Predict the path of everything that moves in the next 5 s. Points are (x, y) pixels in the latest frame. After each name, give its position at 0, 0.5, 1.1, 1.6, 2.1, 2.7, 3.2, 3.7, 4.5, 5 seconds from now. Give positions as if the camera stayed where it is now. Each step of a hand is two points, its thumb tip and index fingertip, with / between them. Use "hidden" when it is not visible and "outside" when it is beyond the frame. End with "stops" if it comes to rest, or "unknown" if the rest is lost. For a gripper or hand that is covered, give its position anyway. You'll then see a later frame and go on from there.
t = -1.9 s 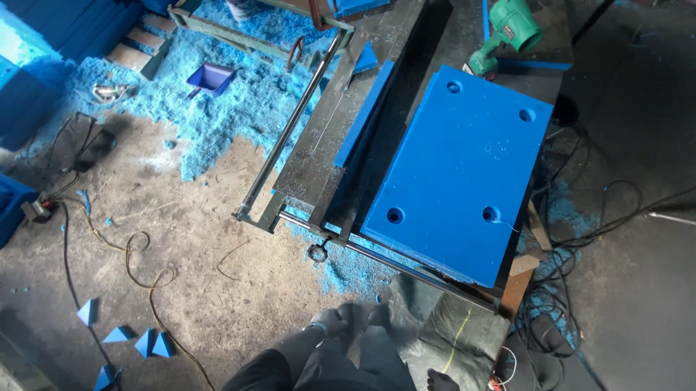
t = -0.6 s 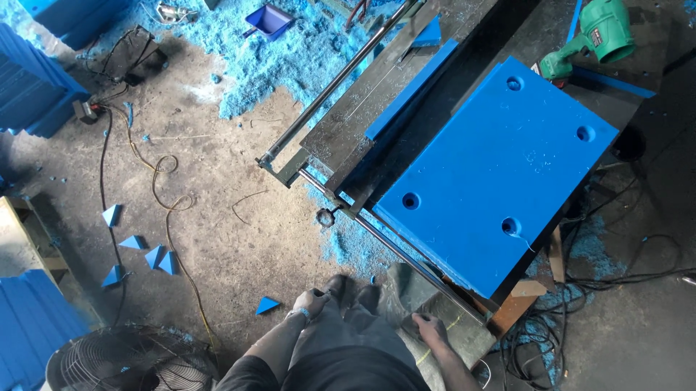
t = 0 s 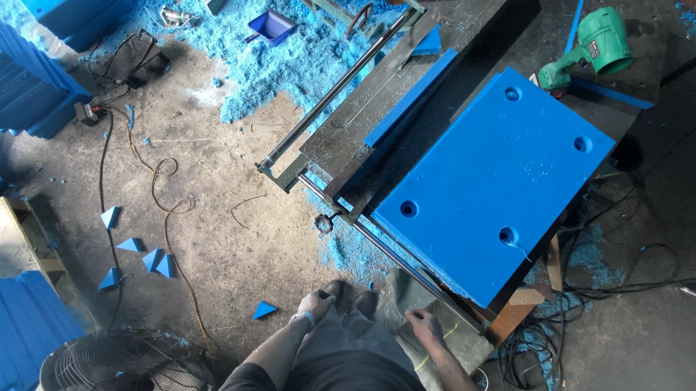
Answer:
small blue triangular offcut: (430, 42) (430, 42) (430, 42) (430, 42) (430, 42) (430, 42) (430, 42) (430, 42) (418, 79) (443, 19)
left hand: (334, 297)/(326, 296) (411, 222)/(402, 197) (415, 221)/(409, 189) (411, 223)/(408, 191) (330, 200)/(342, 176) (223, 148)/(228, 137) (204, 76)/(214, 73) (284, 43)/(295, 44) (325, 34)/(324, 37) (327, 44)/(323, 51)
right hand: (407, 313)/(409, 315) (432, 227)/(442, 214) (442, 213)/(449, 207) (441, 213)/(448, 208) (461, 213)/(464, 213) (483, 259)/(488, 253) (431, 247)/(437, 250) (350, 76)/(357, 75) (427, 90)/(438, 99) (449, 46)/(454, 53)

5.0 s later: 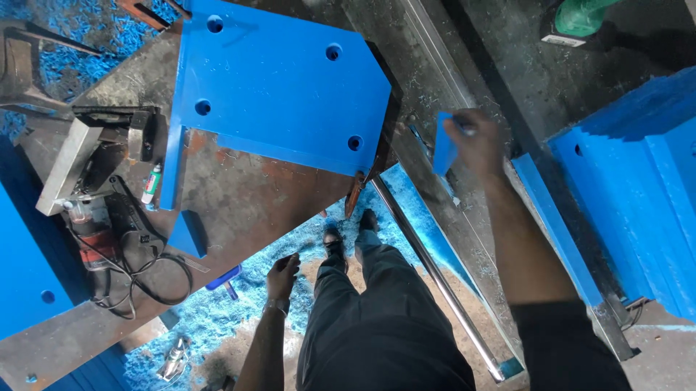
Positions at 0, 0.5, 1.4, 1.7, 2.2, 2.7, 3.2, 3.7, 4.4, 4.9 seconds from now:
small blue triangular offcut: (444, 144) (397, 209) (273, 335) (284, 339) (288, 338) (245, 332) (215, 375) outside (260, 364) (300, 304)
blue four-hole panel with a cut corner: (281, 89) (281, 89) (281, 89) (281, 89) (281, 89) (323, 166) (340, 160) (343, 168) (347, 174) (363, 182)
rusty metal sliding saw table: (201, 195) (201, 195) (201, 195) (201, 195) (201, 195) (181, 268) (190, 256) (188, 258) (192, 263) (214, 269)
left hand: (297, 254)/(296, 255) (259, 243)/(268, 243) (271, 336)/(260, 304) (283, 339)/(279, 310) (286, 343)/(278, 332) (254, 324)/(228, 312) (212, 369)/(204, 339) (193, 389)/(190, 360) (247, 361)/(244, 344) (277, 301)/(284, 300)
right hand: (444, 126)/(450, 117) (423, 176)/(417, 158) (321, 279)/(317, 258) (324, 294)/(323, 271) (327, 308)/(323, 281) (321, 248)/(337, 221) (337, 248)/(357, 217) (337, 255)/(358, 226) (344, 266)/(365, 231) (357, 275)/(375, 238)

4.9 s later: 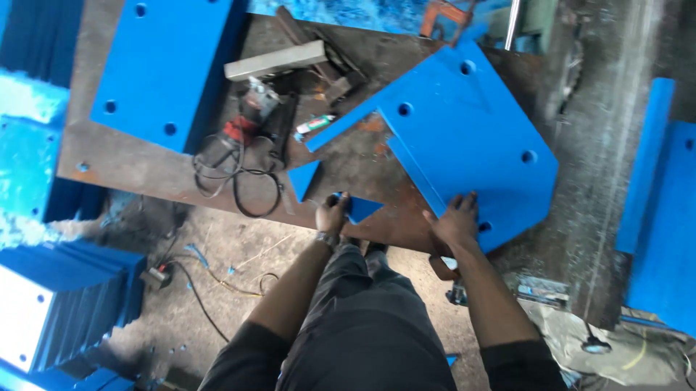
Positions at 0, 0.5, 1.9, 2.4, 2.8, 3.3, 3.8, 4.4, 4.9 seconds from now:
small blue triangular offcut: (361, 209) (368, 211) (348, 221) stops
blue four-hole panel with a cut corner: (465, 147) (462, 158) (456, 176) (511, 150) (555, 279) outside outside outside outside
rusty metal sliding saw table: (304, 136) (304, 140) (349, 118) stops
left hand: (344, 194)/(344, 200) (363, 193)/(352, 183) (403, 144)/(387, 129) (424, 125)/(406, 113) (465, 176)/(465, 164) (437, 388)/(436, 364) outside outside (331, 378)/(332, 367)
right hand: (423, 215)/(459, 193) (425, 225)/(461, 209) (520, 195)/(547, 205) (602, 193)/(647, 197) unknown

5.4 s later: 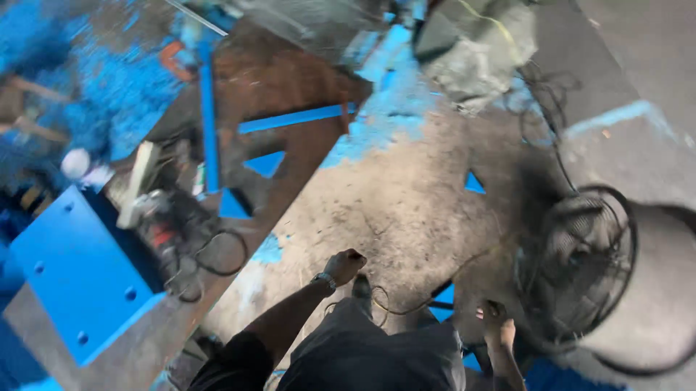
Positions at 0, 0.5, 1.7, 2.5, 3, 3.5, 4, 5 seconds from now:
blue rectangular four-hole panel: (82, 274) (82, 274) (72, 224) (35, 216) outside outside (208, 26) (210, 5)
left hand: (367, 258)/(362, 258) (224, 248)/(231, 250) (99, 292)/(125, 293) (44, 321)/(63, 322) outside outside/(43, 19) (137, 36)/(151, 55) (163, 20)/(169, 35)
right hand: (483, 302)/(480, 301) (288, 198)/(295, 199) (96, 155)/(114, 142) (46, 128)/(86, 134) (149, 55)/(189, 67) outside (326, 11)/(341, 43) (310, 2)/(331, 24)

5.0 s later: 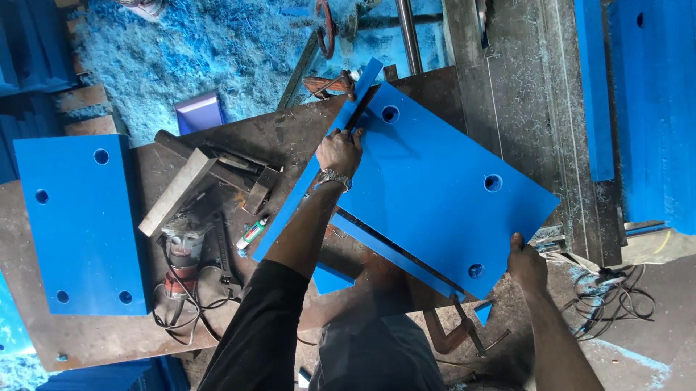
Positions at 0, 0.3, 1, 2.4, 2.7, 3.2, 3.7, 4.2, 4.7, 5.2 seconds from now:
blue rectangular four-hole panel: (435, 190) (436, 188) (435, 161) (434, 159) (435, 158) (420, 155) (413, 159) (418, 159) (421, 156) (425, 157)
left hand: (360, 129)/(349, 135) (363, 129)/(347, 131) (381, 82)/(342, 64) (379, 85)/(347, 62) (381, 86)/(348, 65) (363, 84)/(330, 63) (351, 75)/(329, 71) (353, 87)/(332, 72) (357, 88)/(338, 84) (362, 87)/(340, 72)
right hand: (515, 235)/(512, 263) (513, 237)/(510, 260) (476, 240)/(488, 251) (480, 238)/(493, 249) (482, 237)/(495, 248) (513, 259)/(521, 260) (446, 241)/(459, 233) (439, 233)/(447, 237) (448, 245)/(464, 233) (439, 256)/(466, 235)

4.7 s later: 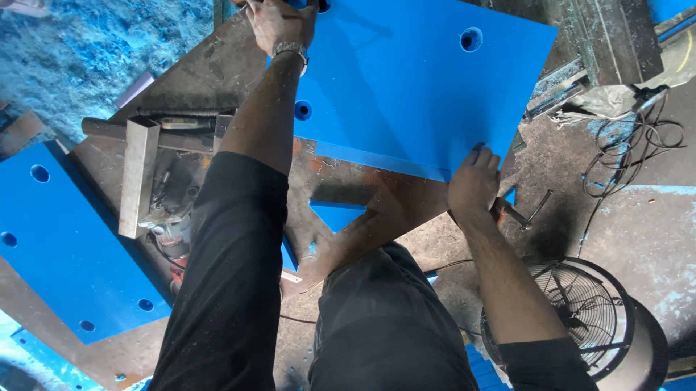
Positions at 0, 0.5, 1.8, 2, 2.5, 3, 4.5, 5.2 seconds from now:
blue rectangular four-hole panel: (411, 76) (417, 75) (420, 46) (417, 38) (425, 46) (428, 48) (424, 58) (422, 52)
left hand: (314, 9)/(290, 10) (319, 6)/outside outside outside (338, 135)/(313, 71) (338, 132)/(321, 76) outside outside
right hand: (464, 173)/(480, 155) (455, 187)/(482, 157) (462, 174)/(493, 138) (461, 168)/(490, 136) (468, 171)/(502, 137) (465, 171)/(499, 136) (455, 175)/(489, 144) (452, 171)/(487, 138)

